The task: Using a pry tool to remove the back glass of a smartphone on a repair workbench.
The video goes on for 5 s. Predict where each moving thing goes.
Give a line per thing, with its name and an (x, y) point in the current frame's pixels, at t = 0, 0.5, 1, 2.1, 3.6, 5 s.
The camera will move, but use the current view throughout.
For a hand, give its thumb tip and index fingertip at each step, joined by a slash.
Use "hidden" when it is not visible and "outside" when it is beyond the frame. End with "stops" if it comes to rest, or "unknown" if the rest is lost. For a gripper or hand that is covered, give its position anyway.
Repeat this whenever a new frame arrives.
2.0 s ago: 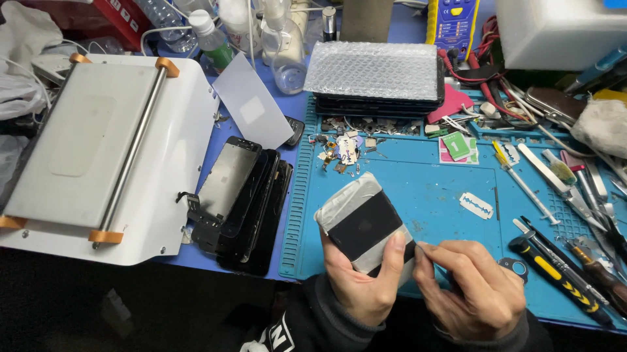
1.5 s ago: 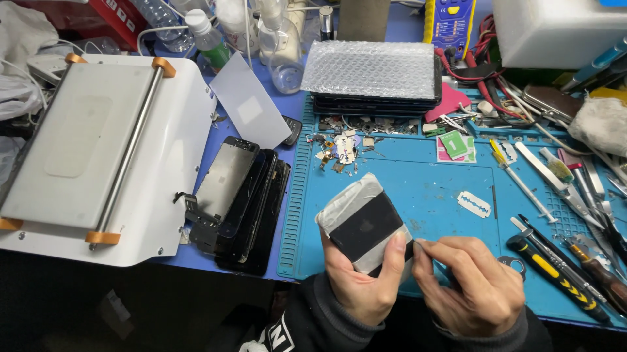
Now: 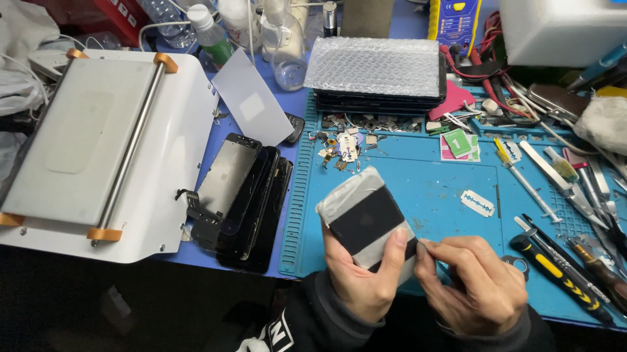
thin blue pry card: hidden hidden (438, 260) (443, 268) (459, 265) (452, 278)
left hand: (400, 234)/(368, 200) (398, 234)/(362, 200) (402, 234)/(370, 203) (400, 228)/(369, 198) (402, 239)/(380, 211) (394, 242)/(363, 212)
right hand: (422, 249)/(434, 243) (422, 245)/(433, 242) (422, 246)/(431, 242) (422, 253)/(431, 249) (431, 269)/(425, 260) (432, 266)/(440, 262)

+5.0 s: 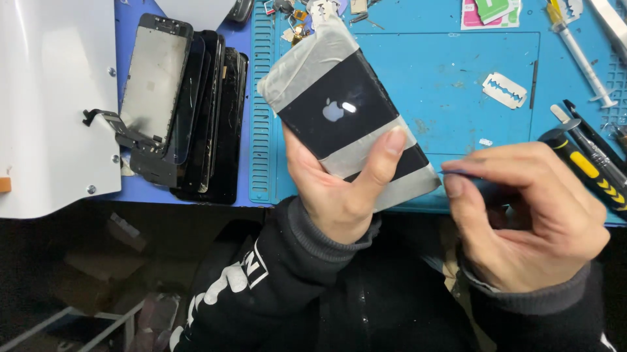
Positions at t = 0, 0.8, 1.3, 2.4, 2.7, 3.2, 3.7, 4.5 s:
black iPhone wrapped in tape: (348, 122) (366, 140) (363, 143) (359, 139) (357, 139) (356, 136) (356, 134) (358, 127)
thin blue pry card: (480, 184) (464, 192) (460, 193) (460, 189) (462, 191) (462, 190) (466, 190) (520, 171)
left hand: (399, 139)/(352, 90) (417, 154)/(364, 100) (411, 156)/(366, 114) (411, 152)/(355, 103) (410, 153)/(351, 106) (406, 149)/(353, 115) (405, 149)/(352, 110) (396, 137)/(363, 98)
right hand: (452, 167)/(465, 162) (433, 168)/(451, 157) (436, 161)/(449, 163) (435, 164)/(452, 156) (437, 152)/(452, 151) (439, 159)/(454, 155) (432, 155)/(450, 154) (467, 153)/(495, 123)

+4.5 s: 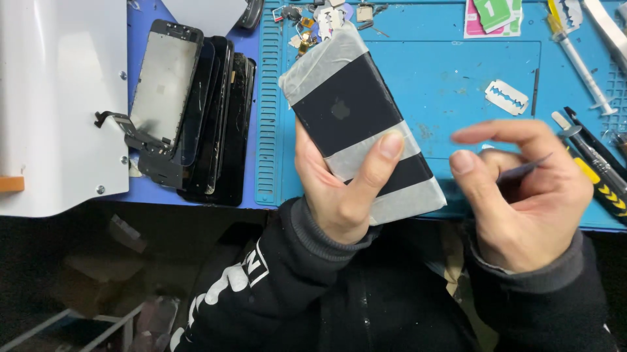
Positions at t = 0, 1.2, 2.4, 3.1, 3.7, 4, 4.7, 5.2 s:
black iPhone wrapped in tape: (358, 129) (377, 134) (382, 164) (391, 164) (376, 144) (378, 149) stops
thin blue pry card: (517, 173) (507, 185) (474, 138) (478, 124) (482, 161) (471, 164) (462, 167) (460, 170)
left hand: (394, 139)/(362, 101) (401, 149)/(375, 96) (393, 107)/(370, 94) (403, 110)/(382, 78) (371, 112)/(345, 106) (381, 120)/(355, 118) (397, 132)/(363, 128) (399, 137)/(365, 131)
right hand: (465, 155)/(493, 126) (440, 185)/(446, 173) (421, 136)/(422, 143) (431, 113)/(436, 133) (448, 138)/(461, 129) (434, 139)/(446, 125) (429, 141)/(446, 131) (429, 136)/(444, 132)

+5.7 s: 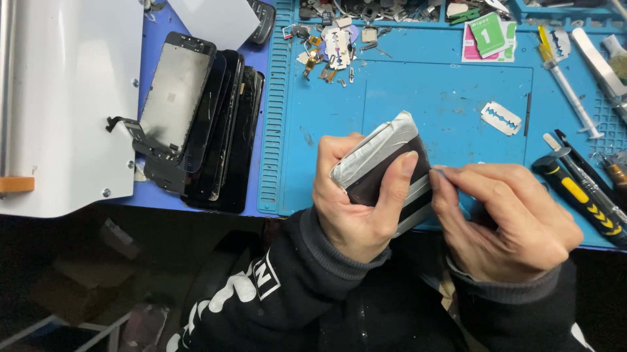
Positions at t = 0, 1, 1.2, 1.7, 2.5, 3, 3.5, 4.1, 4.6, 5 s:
thin blue pry card: (466, 200) (462, 201) (458, 191) (457, 192) (461, 198) (449, 188) (460, 195) (460, 203) (456, 184) (460, 191)
right hand: (436, 168)/(452, 164) (432, 168)/(450, 166) (431, 163)/(449, 161) (428, 164)/(447, 162) (431, 169)/(449, 162) (429, 163)/(441, 156) (433, 162)/(448, 157) (432, 166)/(447, 166) (431, 157)/(450, 155) (432, 162)/(453, 161)

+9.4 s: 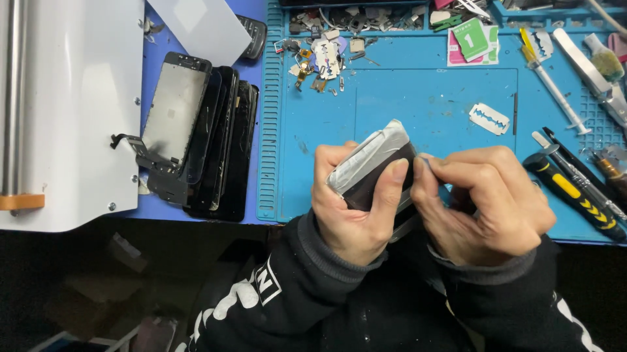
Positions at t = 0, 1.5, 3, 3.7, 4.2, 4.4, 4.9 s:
thin blue pry card: (449, 190) (449, 186) (458, 207) (456, 204) (455, 194) (456, 193) (461, 206)
left hand: (403, 168)/(369, 156) (404, 171)/(372, 163) (408, 175)/(376, 169) stops
right hand: (422, 166)/(441, 166) (417, 160)/(438, 159) (432, 182)/(453, 186) (426, 172)/(446, 172) (427, 168)/(448, 166) (425, 169)/(446, 167) (433, 178)/(450, 179)

